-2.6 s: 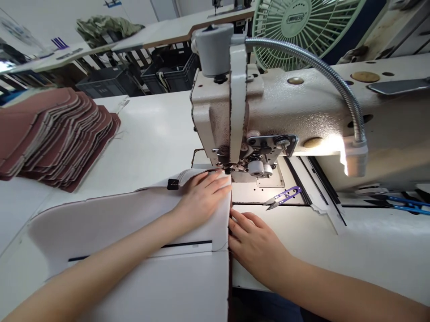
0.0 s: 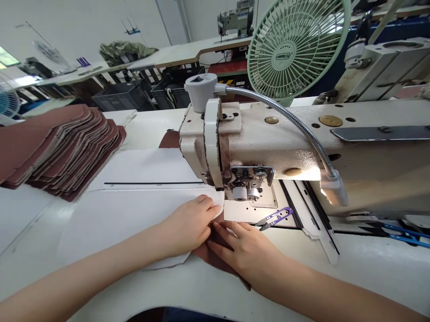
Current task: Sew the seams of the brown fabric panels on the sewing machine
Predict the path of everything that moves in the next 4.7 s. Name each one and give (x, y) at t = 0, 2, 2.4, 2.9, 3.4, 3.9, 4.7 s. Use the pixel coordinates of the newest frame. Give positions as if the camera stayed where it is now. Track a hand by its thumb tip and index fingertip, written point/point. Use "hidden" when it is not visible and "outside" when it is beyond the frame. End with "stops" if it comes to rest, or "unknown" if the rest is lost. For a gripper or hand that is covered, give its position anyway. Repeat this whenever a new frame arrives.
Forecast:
brown fabric panel assembly with white backing: (148, 195) (161, 179) (159, 178) (155, 182) (149, 195) (151, 198) (154, 192)
right hand: (225, 276)/(210, 240) (230, 231)/(217, 217) (231, 229)/(217, 216) (225, 222)/(215, 210) (221, 223)/(216, 213) (227, 217)/(219, 217) (230, 210)/(223, 210)

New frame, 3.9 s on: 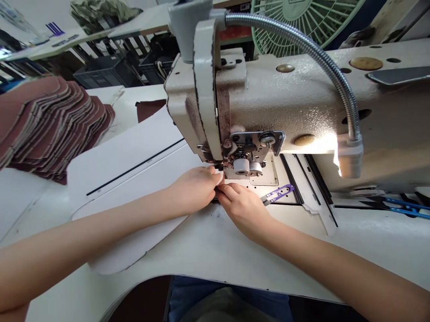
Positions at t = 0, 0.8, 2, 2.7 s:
brown fabric panel assembly with white backing: (144, 177) (148, 171) (157, 169) (136, 174)
purple thread snips: (277, 194) (277, 194) (277, 194) (262, 188)
left hand: (208, 186)/(216, 188) (211, 184)/(215, 187) (215, 179)/(215, 181) (134, 192)/(100, 172)
right hand: (226, 195)/(218, 196) (229, 188)/(222, 188) (239, 202)/(227, 194) (272, 197)/(256, 185)

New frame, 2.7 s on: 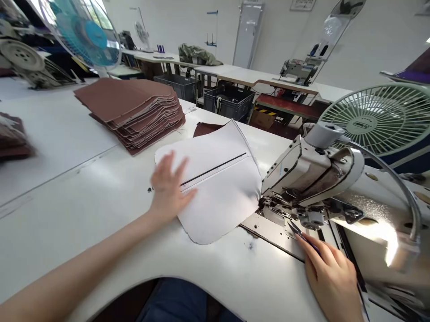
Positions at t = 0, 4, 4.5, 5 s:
brown fabric panel assembly with white backing: (210, 177) (181, 279) (104, 234) (135, 213)
left hand: (199, 189)/(190, 164) outside/(96, 271) (38, 282)/(56, 302) (155, 201)/(161, 199)

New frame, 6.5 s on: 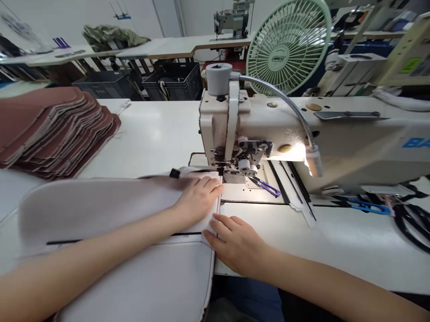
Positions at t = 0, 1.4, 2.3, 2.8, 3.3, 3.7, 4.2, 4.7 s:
brown fabric panel assembly with white backing: (128, 243) outside outside outside (64, 221) (115, 249) (116, 254) (116, 254)
right hand: (216, 244)/(207, 235) (152, 271)/(172, 273) (144, 242)/(154, 253) (145, 238)/(156, 247) (190, 204)/(187, 208) (195, 236)/(186, 227) (256, 200)/(250, 188) (289, 181)/(287, 177)

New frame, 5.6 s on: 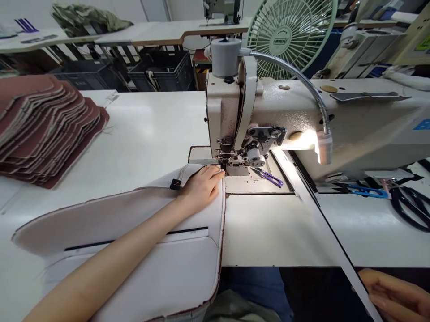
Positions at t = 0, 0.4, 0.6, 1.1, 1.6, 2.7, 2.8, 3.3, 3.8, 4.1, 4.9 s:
brown fabric panel assembly with white backing: (134, 243) (134, 244) (133, 247) (146, 235) (165, 226) (165, 224) (165, 224) (152, 225) (147, 226) (144, 227) (154, 218)
white strip with black edge: (324, 240) (356, 308) (279, 267) (229, 246) (230, 246) (226, 244) (226, 244) (228, 244) (229, 241) (227, 240) (228, 249)
left hand: (215, 182)/(225, 174) (217, 200)/(225, 201) (222, 202)/(217, 199) (211, 184)/(223, 174) (212, 186)/(227, 174) (213, 186)/(226, 172) (212, 186)/(225, 173) (212, 186)/(223, 176) (213, 183)/(223, 174) (212, 185)/(224, 177) (217, 188)/(226, 179)

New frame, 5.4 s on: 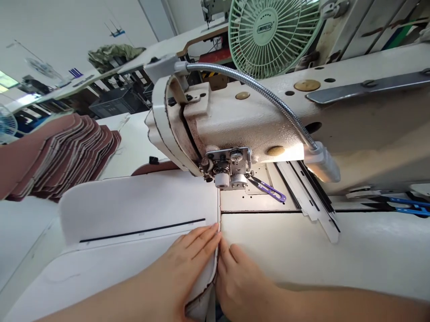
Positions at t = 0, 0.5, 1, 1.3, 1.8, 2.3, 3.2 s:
brown fabric panel assembly with white backing: (138, 237) (144, 222) (146, 212) (143, 200) (137, 191) (133, 195) (134, 185)
white strip with black edge: (213, 300) (210, 288) (212, 267) (212, 251) (213, 238) (212, 237) (211, 226)
left hand: outside/(224, 236) (199, 265)/(216, 243) (207, 238)/(214, 231) (208, 222)/(210, 217) (202, 189)/(207, 186) (195, 219)/(191, 225) (204, 206)/(210, 203)
right hand: (208, 280)/(205, 258) (211, 272)/(206, 249) (215, 259)/(210, 243) (218, 237)/(213, 228) (220, 220)/(213, 211) (219, 228)/(213, 222) (209, 239)/(210, 220)

